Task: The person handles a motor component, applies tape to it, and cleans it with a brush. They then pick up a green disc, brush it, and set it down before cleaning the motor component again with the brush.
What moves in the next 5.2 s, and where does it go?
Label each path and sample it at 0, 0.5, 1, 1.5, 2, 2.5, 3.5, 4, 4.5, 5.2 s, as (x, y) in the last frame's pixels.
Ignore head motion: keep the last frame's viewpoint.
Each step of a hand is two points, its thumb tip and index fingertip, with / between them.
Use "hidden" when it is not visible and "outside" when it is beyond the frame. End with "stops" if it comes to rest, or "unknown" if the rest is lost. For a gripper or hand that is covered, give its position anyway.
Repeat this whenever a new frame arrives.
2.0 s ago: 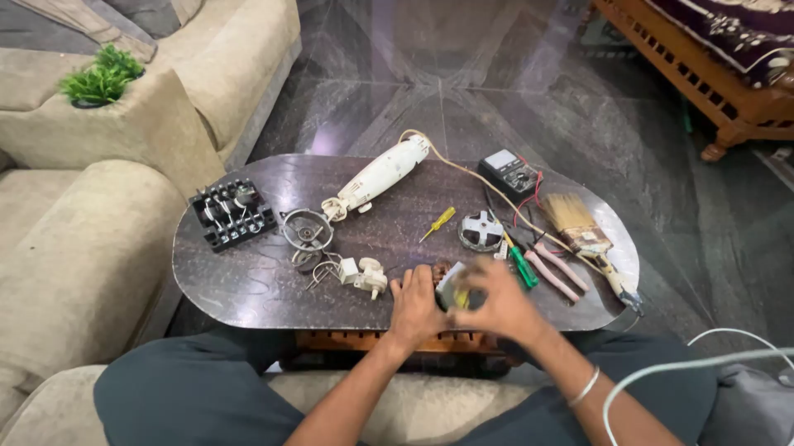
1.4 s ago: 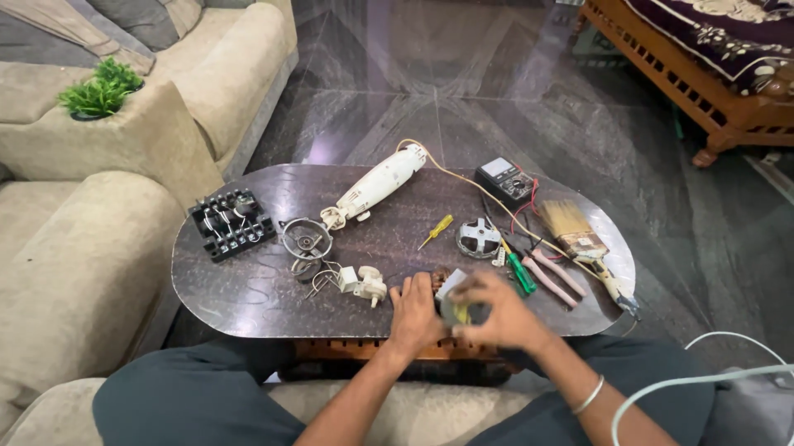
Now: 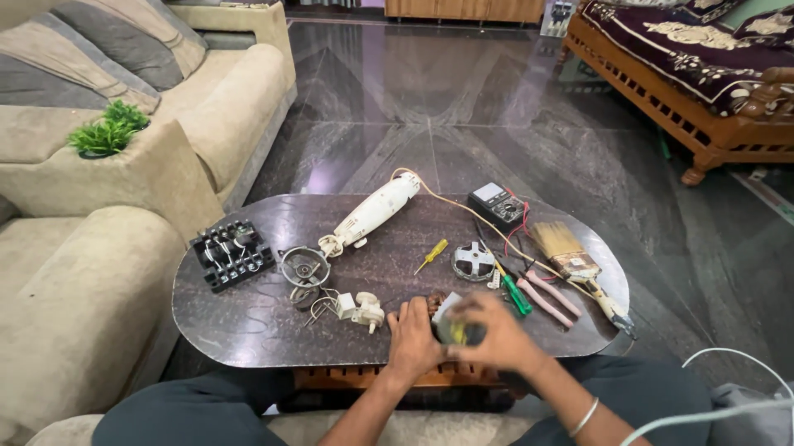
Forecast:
green abrasive disc with yellow label: (459, 331) (468, 313) (454, 336) (463, 314) (448, 340) (458, 313) (459, 312) (444, 347) (464, 315) (466, 314)
left hand: (458, 350)/(427, 307) (455, 346)/(426, 311) (452, 350)/(425, 309) (453, 350)/(423, 314) (444, 336)/(424, 307) (453, 344)/(422, 308) (452, 350)/(422, 310) (446, 337)/(421, 304) (452, 350)/(422, 311) (456, 351)/(427, 310)
right hand: (454, 355)/(450, 318) (457, 333)/(463, 299) (449, 360)/(448, 325) (453, 330)/(462, 302) (446, 367)/(442, 332) (447, 331)/(454, 302) (448, 326)/(457, 297) (443, 372)/(441, 337) (455, 336)/(462, 304) (457, 330)/(463, 301)

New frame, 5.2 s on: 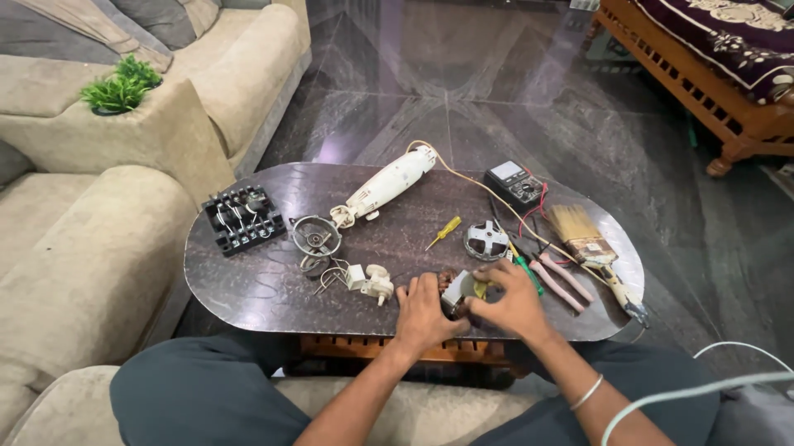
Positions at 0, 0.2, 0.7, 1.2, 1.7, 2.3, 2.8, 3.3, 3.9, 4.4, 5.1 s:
green abrasive disc with yellow label: (479, 289) (471, 300) (475, 295) (469, 305) (475, 300) (466, 290) (468, 295) (468, 305) (478, 295) (466, 310) (472, 299)
right hand: (468, 303)/(476, 276) (464, 319)/(468, 291) (462, 311)/(472, 283) (461, 329)/(463, 296) (468, 319)/(471, 290) (458, 306)/(465, 276) (457, 316)/(465, 283) (457, 321)/(467, 291) (468, 313)/(475, 281) (460, 333)/(461, 301) (463, 320)/(469, 290)

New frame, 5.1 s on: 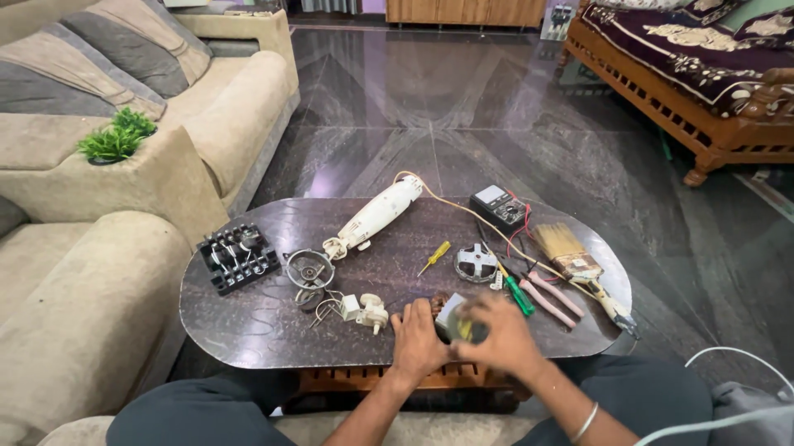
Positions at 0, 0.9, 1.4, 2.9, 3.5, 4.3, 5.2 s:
left hand: (465, 344)/(428, 307) (462, 347)/(427, 309) (465, 338)/(428, 310) (461, 347)/(429, 310) (472, 347)/(428, 309) (460, 329)/(432, 303) (460, 337)/(431, 305)
right hand: (459, 347)/(463, 317) (456, 357)/(457, 324) (461, 337)/(467, 306) (458, 358)/(458, 327) (461, 346)/(465, 311) (460, 365)/(458, 329) (458, 363)/(458, 330)

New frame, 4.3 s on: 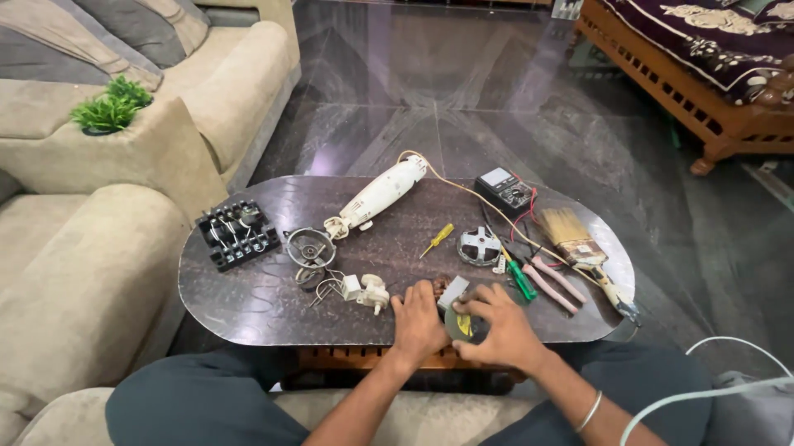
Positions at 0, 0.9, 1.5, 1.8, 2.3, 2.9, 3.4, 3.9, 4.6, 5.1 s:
green abrasive disc with yellow label: (465, 322) (464, 322) (465, 309) (463, 307) (463, 296) (465, 313) (467, 316) (474, 297) (469, 304) (463, 300)
left hand: (462, 313)/(435, 286) (462, 321)/(434, 288) (461, 326)/(432, 288) (458, 324)/(432, 292) (459, 323)/(429, 291) (461, 324)/(430, 290) (463, 328)/(426, 290) (459, 330)/(429, 295) (468, 325)/(429, 294) (457, 317)/(427, 290)
right hand: (462, 348)/(461, 313) (460, 346)/(461, 313) (458, 333)/(459, 298) (453, 323)/(459, 299) (454, 313)/(460, 283) (456, 334)/(461, 303) (462, 342)/(462, 308) (463, 312)/(472, 283) (457, 325)/(461, 295) (451, 318)/(460, 286)

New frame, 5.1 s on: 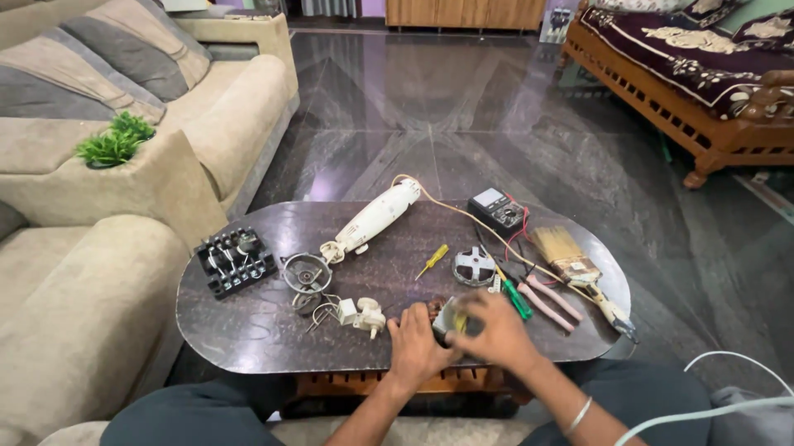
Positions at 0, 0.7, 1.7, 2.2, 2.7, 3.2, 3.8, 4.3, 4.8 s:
green abrasive disc with yellow label: (462, 321) (466, 315) (451, 337) (468, 310) (460, 331) (454, 343) (469, 323) stops
right hand: (450, 339)/(457, 307) (456, 335)/(461, 301) (449, 363)/(445, 327) (461, 329)/(465, 299) (451, 354)/(455, 322) (449, 368)/(449, 332) (460, 342)/(466, 312) (462, 338)/(468, 309) (465, 335)/(469, 304)

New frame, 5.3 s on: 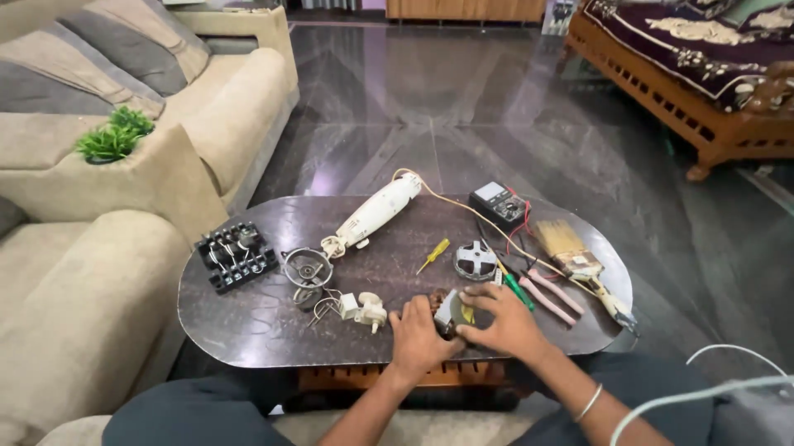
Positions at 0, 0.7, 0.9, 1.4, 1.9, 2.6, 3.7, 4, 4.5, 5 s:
green abrasive disc with yellow label: (466, 312) (494, 304) (509, 301) (510, 298) (511, 304) (546, 290) (518, 293) (514, 287) (508, 291) (489, 274)
motor stator with copper windings: (445, 310) (452, 312) (452, 313) (453, 312) (451, 310) (450, 310) (449, 309) (450, 309) (461, 307) hidden
left hand: (460, 337)/(429, 309) (465, 341)/(432, 304) (464, 341)/(434, 306) (465, 341)/(432, 304) (463, 338)/(431, 303) (462, 337)/(431, 305) (463, 338)/(428, 301) (462, 339)/(430, 304) (495, 328)/(462, 299) (481, 293)/(470, 292)
right hand: (461, 329)/(465, 296) (516, 285)/(495, 291) (535, 279)/(495, 292) (540, 272)/(496, 290) (510, 291)/(506, 306) (537, 281)/(542, 272) (507, 305)/(508, 300) (507, 304)/(504, 295) (511, 301)/(506, 301) (578, 278)/(601, 263)

